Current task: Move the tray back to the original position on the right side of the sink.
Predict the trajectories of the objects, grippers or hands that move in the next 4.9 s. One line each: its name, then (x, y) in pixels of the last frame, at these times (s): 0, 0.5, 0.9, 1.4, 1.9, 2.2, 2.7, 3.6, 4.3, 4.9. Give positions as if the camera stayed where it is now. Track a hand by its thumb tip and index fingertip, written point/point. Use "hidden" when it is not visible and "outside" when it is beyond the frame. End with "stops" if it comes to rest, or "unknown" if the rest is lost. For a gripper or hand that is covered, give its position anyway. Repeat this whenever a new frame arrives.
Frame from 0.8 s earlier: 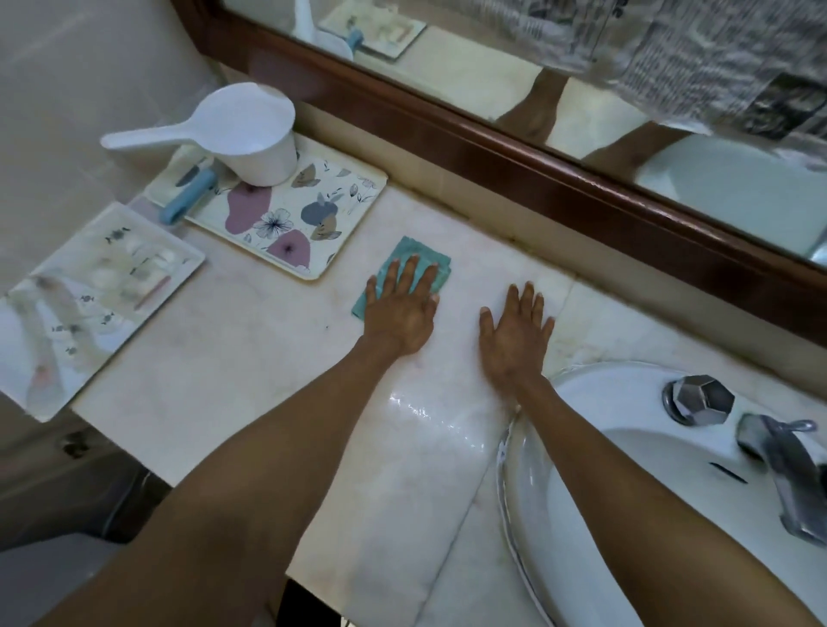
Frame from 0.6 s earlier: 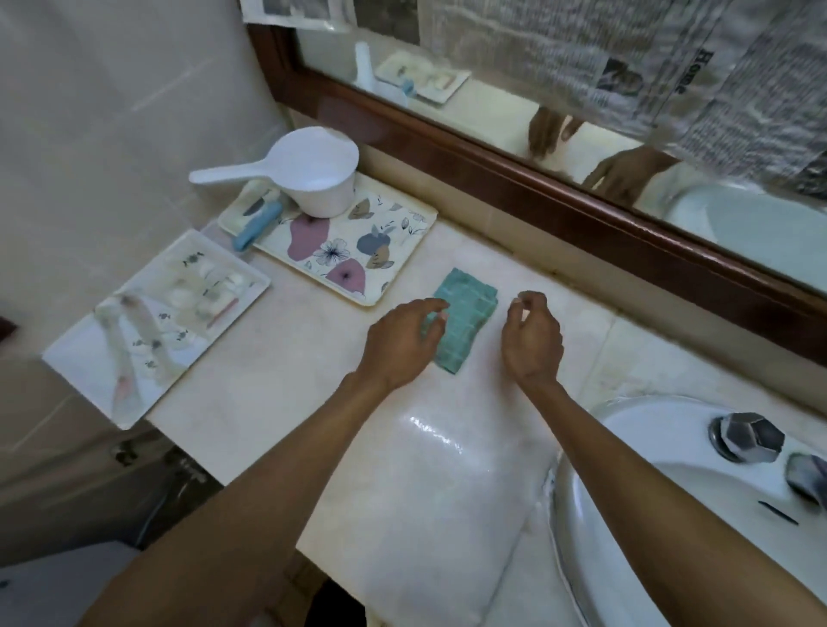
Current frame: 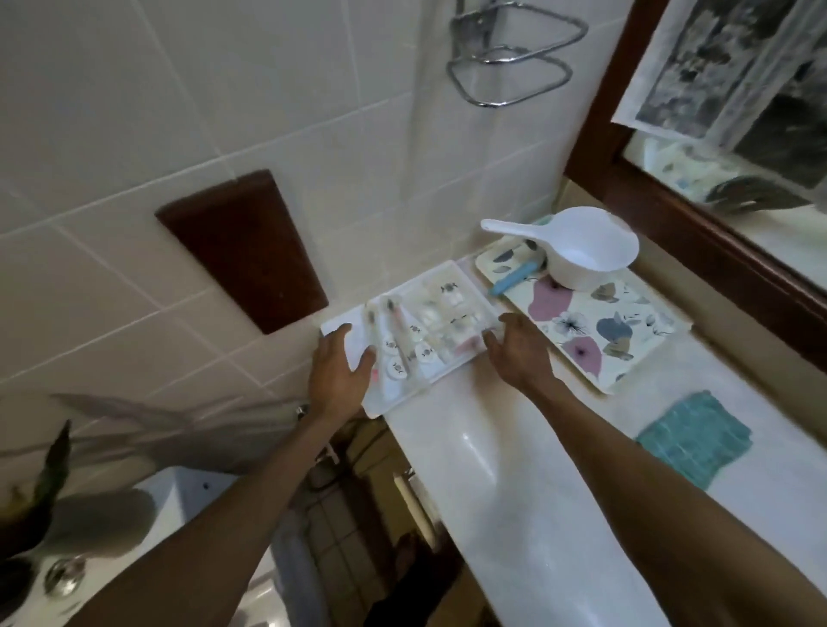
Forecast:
white tray of toiletries: (413, 336) (415, 348) (430, 379) (635, 513) outside outside outside outside outside outside
left hand: (370, 347)/(347, 327) (360, 347)/(330, 334) (398, 383)/(355, 354) (641, 540)/(561, 446) outside unknown
right hand: (487, 330)/(504, 322) (475, 341)/(500, 329) (498, 387)/(528, 378) outside outside unknown

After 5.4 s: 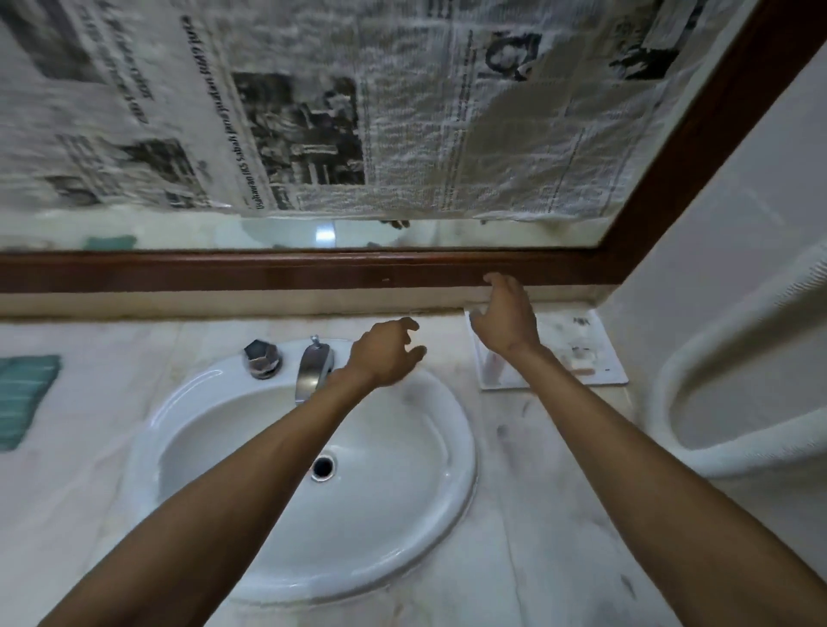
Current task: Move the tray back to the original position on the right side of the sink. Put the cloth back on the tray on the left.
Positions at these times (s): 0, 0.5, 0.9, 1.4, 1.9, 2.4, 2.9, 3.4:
folded teal cloth: (18, 397) (18, 397) (18, 397) (18, 391) (23, 395) outside outside outside
left hand: (424, 347)/(416, 326) (93, 395)/(99, 376) outside outside (5, 385)/outside outside outside outside
right hand: (480, 314)/(488, 282) (152, 353)/(183, 322) (28, 394)/(62, 363) (53, 380)/(81, 355) (53, 370)/(83, 348) outside/(37, 338) outside/(4, 352) outside/(6, 353)

